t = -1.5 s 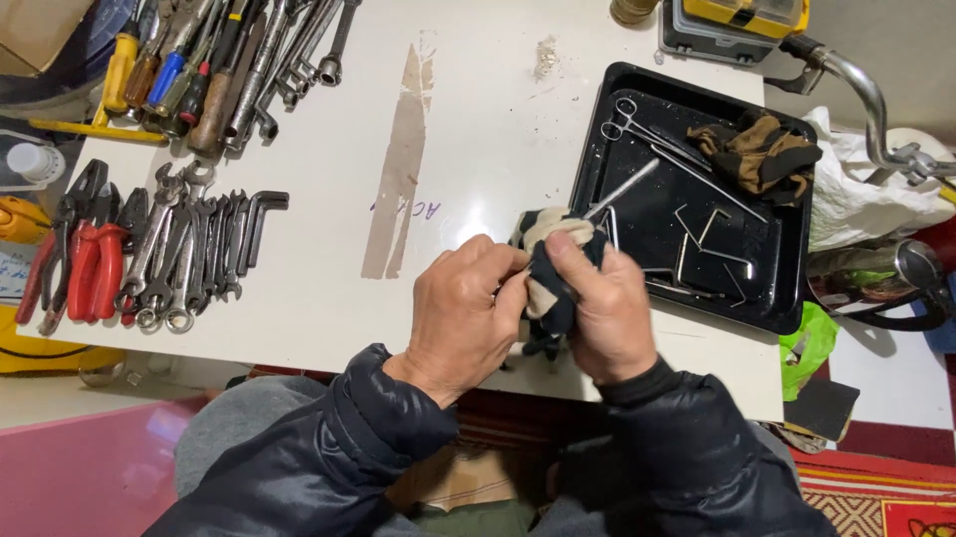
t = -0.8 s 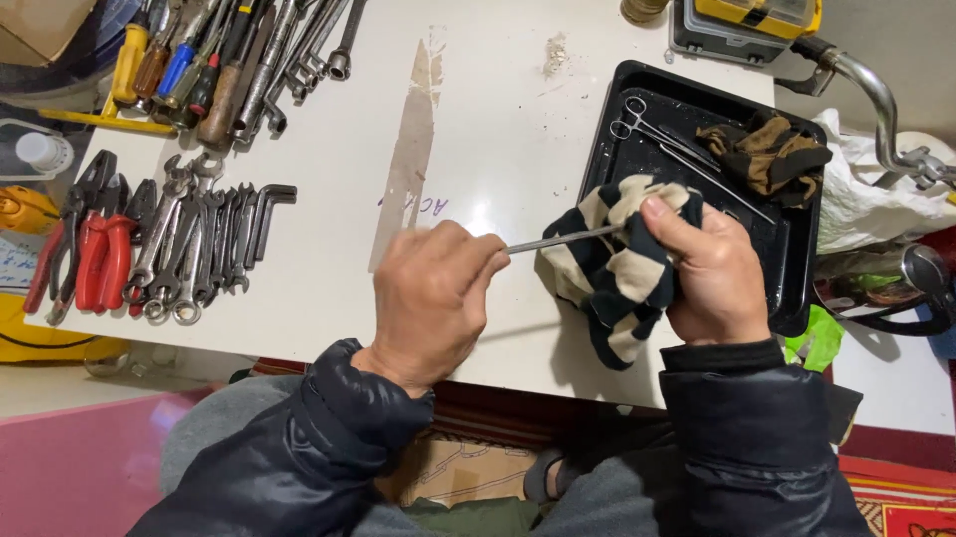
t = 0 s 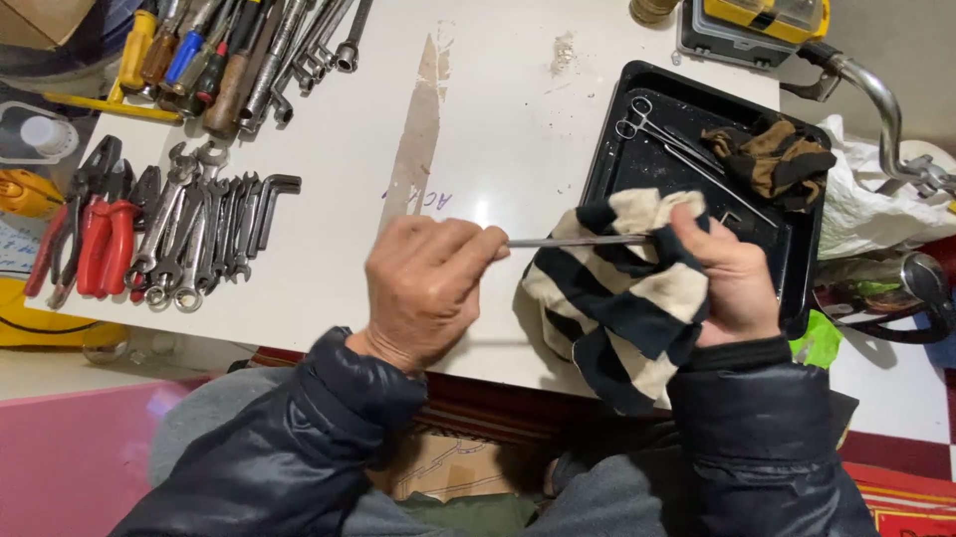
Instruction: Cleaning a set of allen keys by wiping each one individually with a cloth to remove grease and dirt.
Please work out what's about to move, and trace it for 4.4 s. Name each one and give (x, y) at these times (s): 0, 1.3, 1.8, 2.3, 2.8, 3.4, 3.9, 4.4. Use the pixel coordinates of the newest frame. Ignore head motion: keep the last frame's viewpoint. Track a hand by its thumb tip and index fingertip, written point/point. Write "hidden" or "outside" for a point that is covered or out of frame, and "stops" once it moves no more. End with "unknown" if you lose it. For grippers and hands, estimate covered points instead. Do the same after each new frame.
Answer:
long steel allen key: (565, 242) (594, 219) (597, 250) (617, 214) (614, 224) (597, 248) (593, 232) (608, 257)
black and cream striped cloth: (620, 295) (576, 294) (609, 276) (595, 276) (589, 275) (608, 283) (591, 275) (610, 257)
left hand: (500, 243)/(507, 242) (556, 257)/(572, 291) (559, 274)/(585, 274) (556, 269)/(579, 260) (549, 277)/(573, 271) (553, 285)/(578, 272) (557, 273)/(583, 263) (568, 293)/(597, 306)
right hand: (667, 206)/(631, 210) (598, 220)/(584, 256) (633, 198)/(628, 222) (587, 218)/(594, 244) (600, 222)/(602, 244) (631, 196)/(631, 224) (612, 212)/(604, 240) (651, 185)/(638, 213)

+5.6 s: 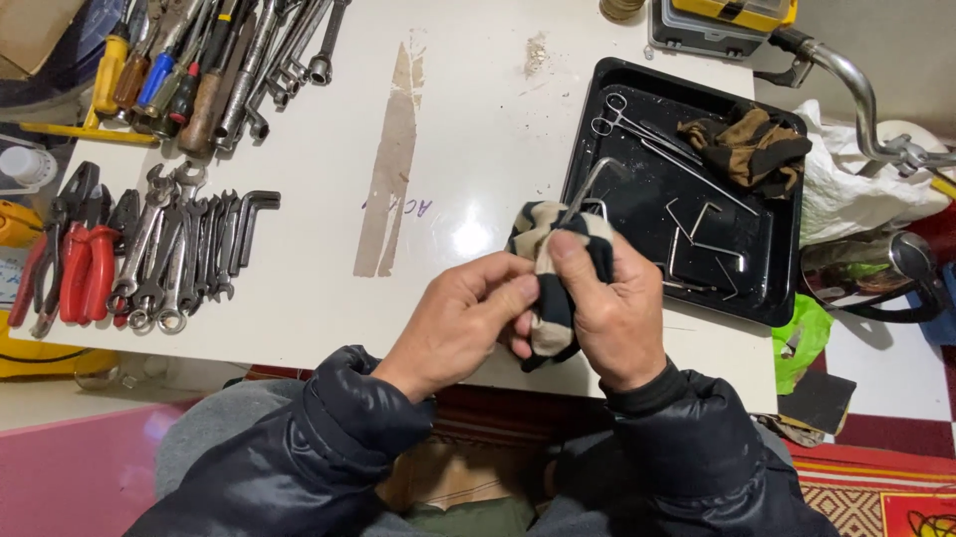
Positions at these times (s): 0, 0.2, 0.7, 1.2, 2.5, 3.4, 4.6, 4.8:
long steel allen key: (559, 230) (542, 227) (561, 251) (543, 251) (479, 164) (490, 206) (514, 232) (521, 237)
black and cream striped cloth: (556, 277) (604, 242) (603, 251) (584, 312) (520, 304) (556, 225) (524, 268) (537, 277)
left hand: (534, 281)/(551, 286) (517, 269)/(536, 280) (526, 291)/(536, 316) (506, 269)/(527, 256) (448, 211)/(465, 204) (457, 240)/(479, 245) (498, 255)/(514, 255) (507, 257)/(521, 257)
right hand: (558, 233)/(557, 259) (620, 203)/(620, 207) (616, 210)/(623, 189) (604, 220)/(605, 237) (483, 298)/(494, 276) (574, 185)/(580, 151) (550, 221)/(530, 239) (545, 197)/(538, 217)

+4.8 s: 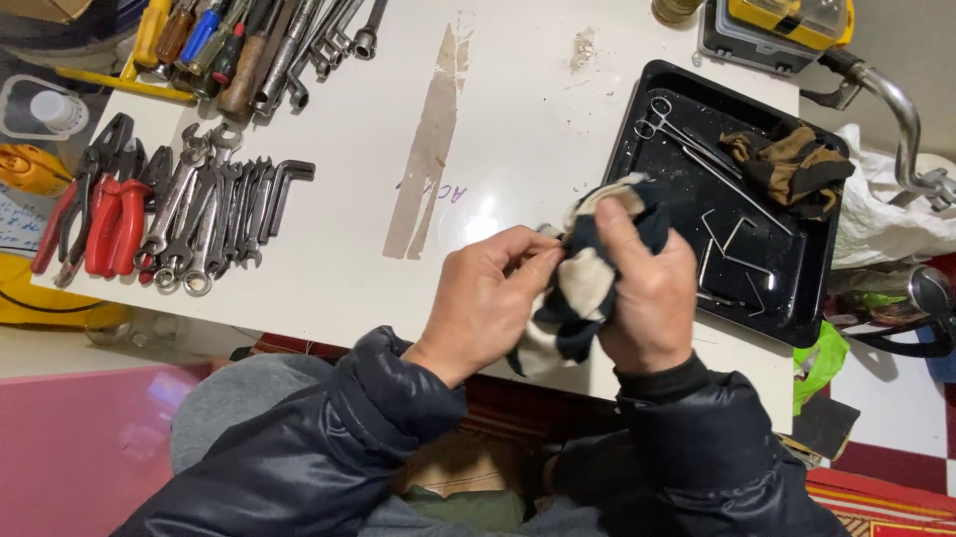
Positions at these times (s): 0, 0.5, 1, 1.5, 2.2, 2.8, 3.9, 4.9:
long steel allen key: (572, 231) (587, 228) (589, 244) (603, 267) (607, 258) (604, 248) (622, 198) (616, 227)
black and cream striped cloth: (586, 273) (596, 283) (602, 296) (636, 291) (632, 289) (613, 278) (591, 280) (625, 277)
left hand: (556, 250)/(569, 251) (564, 243)/(582, 260) (565, 260)/(575, 291) (580, 285)/(590, 307) (574, 289)/(587, 310) (546, 290)/(547, 291) (551, 265)/(568, 280) (565, 287)/(572, 298)
right hand: (604, 193)/(594, 213) (607, 208)/(598, 226) (596, 220)/(595, 230) (654, 193)/(659, 195) (653, 186)/(655, 191) (631, 194)/(632, 202) (589, 217)/(589, 231) (640, 186)/(643, 201)

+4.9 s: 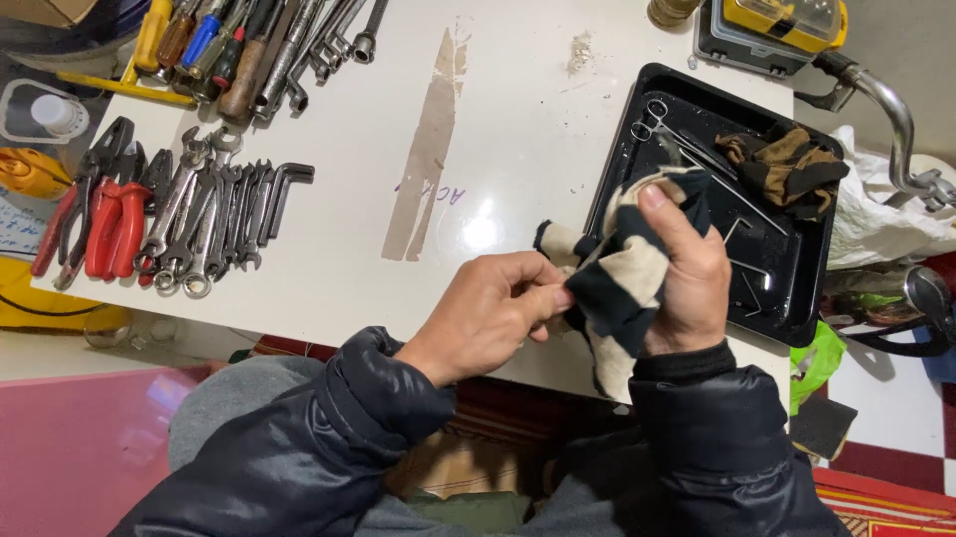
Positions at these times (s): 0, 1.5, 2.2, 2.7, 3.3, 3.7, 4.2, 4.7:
long steel allen key: (612, 228) (590, 250) (557, 244) (556, 251) (574, 228) (555, 224) (511, 259) (523, 265)
black and cream striped cloth: (621, 277) (605, 290) (608, 256) (599, 292) (571, 291) (582, 279) (570, 319) (565, 316)
left hand: (563, 288)/(570, 299) (559, 298)/(565, 285) (540, 256)/(543, 259) (536, 267)/(540, 277) (547, 255)/(563, 273) (532, 240)/(545, 214) (507, 212)/(523, 211) (521, 216)/(542, 219)
right hand: (635, 188)/(638, 203) (604, 215)/(609, 227) (620, 218)/(627, 204) (619, 230)/(611, 237) (591, 231)/(581, 234) (568, 256)/(571, 230) (554, 288)/(547, 292) (551, 271)/(541, 260)

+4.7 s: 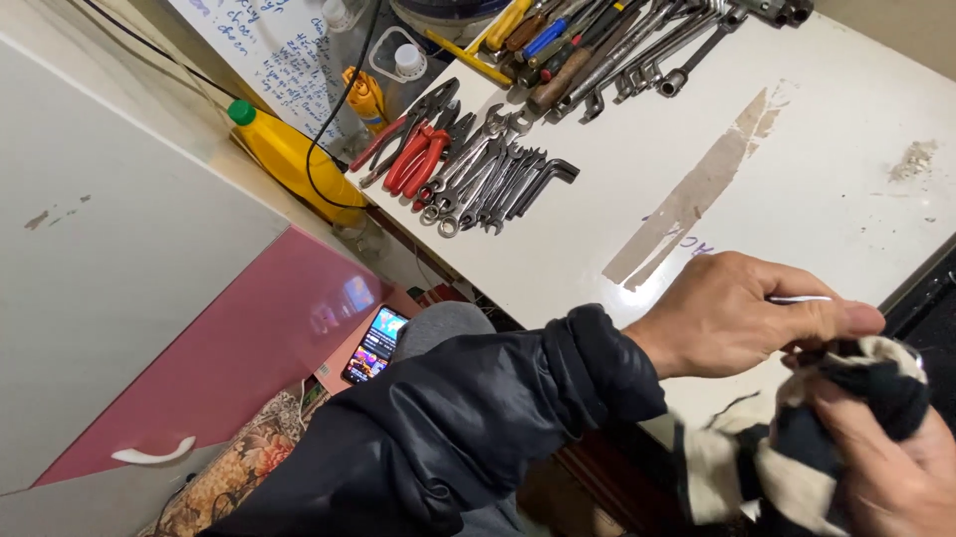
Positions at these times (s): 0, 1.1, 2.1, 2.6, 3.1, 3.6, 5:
long steel allen key: (822, 362) (815, 335) (829, 332) (810, 316) (818, 311) (787, 288) (955, 349)
black and cream striped cloth: (810, 433) (798, 448) (800, 409) (775, 436) (811, 505) (799, 412) (948, 388)
left hand: (867, 316)/(864, 327) (842, 259)/(832, 278) (865, 284)/(846, 301) (840, 233)/(822, 265) (829, 220)/(820, 247) (777, 186)/(772, 215) (850, 354)/(846, 383)
right hand: (819, 379)/(803, 361) (802, 396)/(787, 375) (804, 370)/(829, 343) (790, 371)/(786, 365) (833, 386)/(783, 394) (846, 356)/(820, 367) outside

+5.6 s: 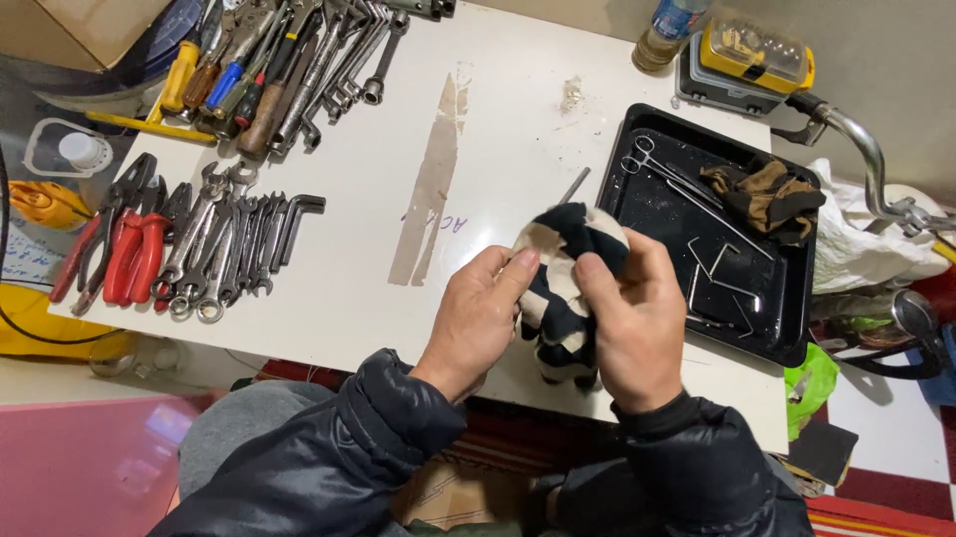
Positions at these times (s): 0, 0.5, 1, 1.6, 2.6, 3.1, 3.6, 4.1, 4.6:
long steel allen key: (548, 224) (563, 262) (559, 271) (568, 270) (587, 263) (572, 267) (596, 263) (591, 271) (597, 255)
black and cream striped cloth: (565, 283) (580, 258) (555, 278) (583, 275) (592, 283) (565, 298) (611, 278) (606, 285) (605, 287)
left hand: (532, 249)/(540, 282) (518, 272)/(540, 313) (518, 273)/(534, 318) (533, 286)/(545, 325) (565, 299)/(546, 320) (543, 278)/(547, 320) (538, 278)/(551, 317) (539, 283)/(543, 319) (548, 273)/(553, 313)
right hand: (570, 259)/(592, 229) (576, 231)/(583, 240) (547, 257)/(561, 282) (578, 234)/(587, 251) (577, 262)/(601, 262) (559, 267)/(562, 264) (659, 210)/(640, 224) (664, 216)/(631, 251) (681, 218)/(630, 216)

